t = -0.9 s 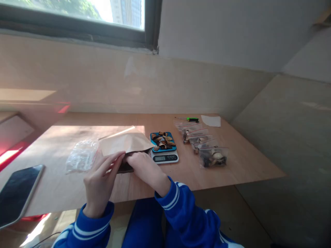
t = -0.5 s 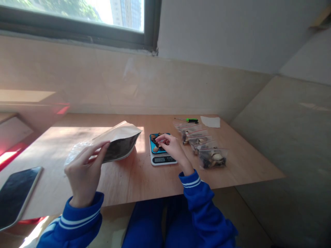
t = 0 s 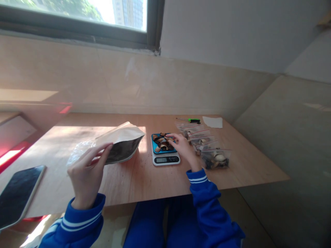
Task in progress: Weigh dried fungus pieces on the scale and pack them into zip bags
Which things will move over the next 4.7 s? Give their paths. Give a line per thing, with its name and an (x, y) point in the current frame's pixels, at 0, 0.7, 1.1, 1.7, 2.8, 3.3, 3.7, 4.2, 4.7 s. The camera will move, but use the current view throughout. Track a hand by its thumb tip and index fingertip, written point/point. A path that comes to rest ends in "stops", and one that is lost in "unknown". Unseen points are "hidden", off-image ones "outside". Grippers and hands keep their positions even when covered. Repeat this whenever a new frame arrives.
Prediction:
kraft paper pouch: (120, 141) (126, 141) (124, 149) (123, 144) (124, 141) (127, 140) stops
clear zip bag with red seal: (80, 152) (80, 152) (80, 152) (80, 152) (80, 152) (89, 159) (123, 139) (163, 141) (166, 141)
left hand: (110, 149)/(110, 145) (116, 154)/(117, 147) (123, 170)/(128, 161) (116, 162)/(119, 154) (117, 162)/(118, 159) (95, 159)/(94, 157) (102, 155)/(95, 145) (130, 163)/(127, 154) (136, 163)/(133, 153)

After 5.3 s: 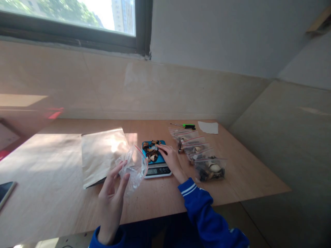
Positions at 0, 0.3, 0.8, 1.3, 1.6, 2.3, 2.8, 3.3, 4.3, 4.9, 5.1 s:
clear zip bag with red seal: (132, 169) (134, 169) (140, 164) (133, 169) (135, 167) (128, 171) (128, 172) (133, 171) (127, 173) (131, 173) (132, 174)
dried fungus pieces: (154, 151) (155, 148) (148, 155) (153, 151) (153, 151) (152, 152) (153, 152) (158, 143) (130, 170) (134, 171) (134, 172)
left hand: (127, 175)/(124, 164) (129, 173)/(125, 163) (137, 170)/(132, 158) (127, 172)/(121, 163) (127, 173)/(122, 164) (121, 175)/(116, 165) (120, 176)/(114, 166) (127, 173)/(122, 164) (115, 176)/(112, 167) (121, 177)/(118, 166) (120, 177)/(117, 167)
right hand: (160, 149)/(156, 145) (162, 144)/(162, 139) (151, 154)/(146, 149) (165, 147)/(159, 146) (166, 163)/(163, 157) (148, 159)/(146, 148) (154, 154)/(149, 155) (161, 144)/(160, 140) (151, 160)/(146, 155) (143, 155)/(139, 143) (147, 146)/(143, 140)

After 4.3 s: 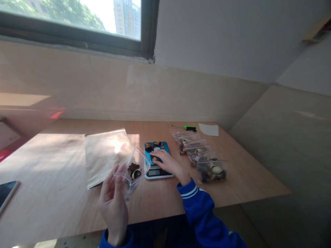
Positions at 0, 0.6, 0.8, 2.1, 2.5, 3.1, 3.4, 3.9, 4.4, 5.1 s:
clear zip bag with red seal: (133, 173) (137, 173) (138, 174) (135, 175) (134, 175) (136, 176) (136, 177) (137, 177) (137, 179) (137, 182)
dried fungus pieces: (134, 171) (137, 171) (137, 172) (135, 175) (134, 176) (136, 176) (136, 177) (137, 177) (137, 179) (137, 185)
right hand: (154, 162)/(148, 156) (147, 156)/(143, 144) (150, 147)/(146, 141) (160, 147)/(154, 141) (160, 145)/(154, 144) (153, 146)/(149, 141) (158, 147)/(156, 143) (163, 147)/(161, 145) (165, 146)/(163, 144) (158, 160)/(150, 153)

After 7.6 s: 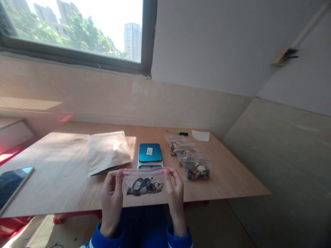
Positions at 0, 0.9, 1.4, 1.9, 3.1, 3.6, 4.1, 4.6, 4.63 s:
clear zip bag with red seal: (144, 185) (140, 188) (140, 182) (135, 182) (134, 186) (134, 187) stops
dried fungus pieces: (144, 187) (139, 191) (140, 183) (133, 185) (134, 188) (134, 189) stops
left hand: (122, 173)/(125, 176) (135, 179)/(134, 180) (137, 176)/(137, 175) (129, 172)/(128, 166) (127, 178)/(125, 175) (129, 177)/(128, 176) (131, 180)/(130, 178) (129, 175)/(128, 175) (128, 175)/(127, 175)
right hand: (166, 171)/(164, 172) (139, 178)/(138, 179) (144, 169)/(139, 177) (135, 172)/(134, 169) (135, 176)/(135, 180) (134, 178)/(133, 178) (139, 175)/(136, 180) (136, 178)/(137, 176) (137, 178)/(137, 178)

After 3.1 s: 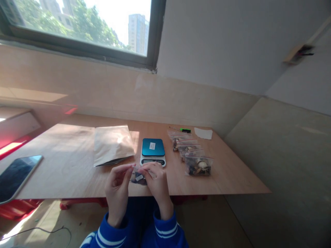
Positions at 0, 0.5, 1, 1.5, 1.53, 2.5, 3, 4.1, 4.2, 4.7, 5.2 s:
left hand: (132, 169)/(130, 166) (134, 169)/(133, 168) (136, 171)/(135, 170) (133, 166)/(132, 167) (133, 166)/(132, 167) (130, 167)/(128, 167) (125, 167)/(122, 167) (120, 164)/(118, 168) stops
right hand: (139, 168)/(139, 172) (138, 170)/(137, 169) (143, 167)/(141, 172) (140, 170)/(140, 168) (141, 170)/(141, 170) (149, 170)/(143, 173) (151, 171)/(146, 171) (161, 166)/(159, 168) (162, 165)/(160, 168) (153, 166)/(153, 165) (153, 164)/(152, 167)

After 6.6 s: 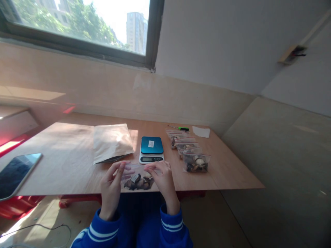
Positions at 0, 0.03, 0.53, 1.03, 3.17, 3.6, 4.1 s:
clear zip bag with red seal: (138, 178) (138, 179) (177, 171) (196, 168) (196, 162) (195, 161) hidden
dried fungus pieces: (139, 182) (138, 183) (178, 176) (195, 172) (194, 165) (193, 164) hidden
left hand: (125, 164)/(127, 163) (123, 163)/(125, 163) (121, 163)/(126, 163) (64, 170)/(71, 169) (12, 171)/(3, 175) (4, 171)/(2, 174) (90, 186)/(96, 186)
right hand: (146, 168)/(145, 168) (145, 169)/(145, 167) (188, 159)/(187, 161) (199, 164)/(208, 158) (194, 160)/(198, 154) (194, 161)/(199, 153) unknown

